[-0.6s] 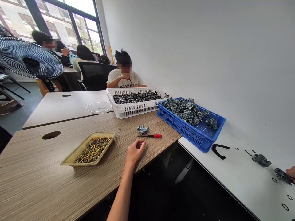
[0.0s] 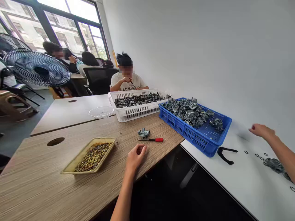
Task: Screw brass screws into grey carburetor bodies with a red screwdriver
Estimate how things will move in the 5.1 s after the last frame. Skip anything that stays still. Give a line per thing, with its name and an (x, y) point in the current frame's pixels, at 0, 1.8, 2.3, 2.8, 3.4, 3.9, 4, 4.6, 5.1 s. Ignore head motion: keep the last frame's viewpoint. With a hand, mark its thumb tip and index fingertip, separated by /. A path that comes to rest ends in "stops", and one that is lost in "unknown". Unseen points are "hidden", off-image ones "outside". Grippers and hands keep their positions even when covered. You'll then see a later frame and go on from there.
grey carburetor body: hidden hidden hidden hidden hidden hidden (213, 126) (218, 126) (202, 128)

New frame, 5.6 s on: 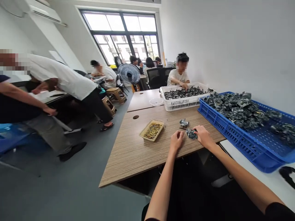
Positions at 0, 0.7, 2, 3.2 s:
left hand: (183, 131)/(183, 135) (184, 132)/(184, 134) (180, 129)/(182, 133) (153, 132)/(155, 133)
right hand: (195, 131)/(193, 131) (190, 141)/(186, 137) (198, 132)/(197, 130) (198, 132)/(197, 130)

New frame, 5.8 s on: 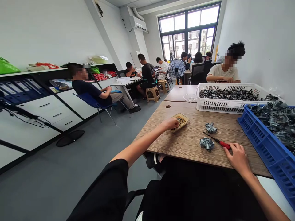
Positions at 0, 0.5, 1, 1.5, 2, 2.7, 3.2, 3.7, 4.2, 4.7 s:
red-handled screwdriver: (219, 142) (219, 142) (219, 142) (219, 142) (219, 142) (219, 142) (219, 142) (223, 139) (231, 141) (227, 141)
right hand: (225, 147)/(225, 144) (225, 147)/(225, 145) (224, 147)/(224, 145) (225, 147)/(225, 146) (225, 147)/(224, 146) (224, 148)/(223, 145) (224, 147)/(223, 145) (229, 142)/(227, 139) (241, 143)/(236, 138) (238, 144)/(231, 139)

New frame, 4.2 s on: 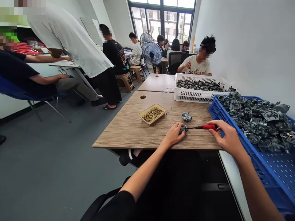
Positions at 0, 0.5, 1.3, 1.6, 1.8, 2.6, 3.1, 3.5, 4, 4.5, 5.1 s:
red-handled screwdriver: (202, 127) (199, 128) (200, 129) (200, 130) (200, 130) (199, 130) stops
right hand: (210, 128)/(207, 124) (208, 129)/(203, 125) (204, 130)/(204, 130) (204, 132)/(203, 127) (203, 132)/(205, 130) (201, 132)/(203, 128) (202, 133)/(202, 128) (201, 133)/(203, 129) (200, 134)/(202, 130) (201, 134)/(202, 130) (201, 134)/(203, 132)

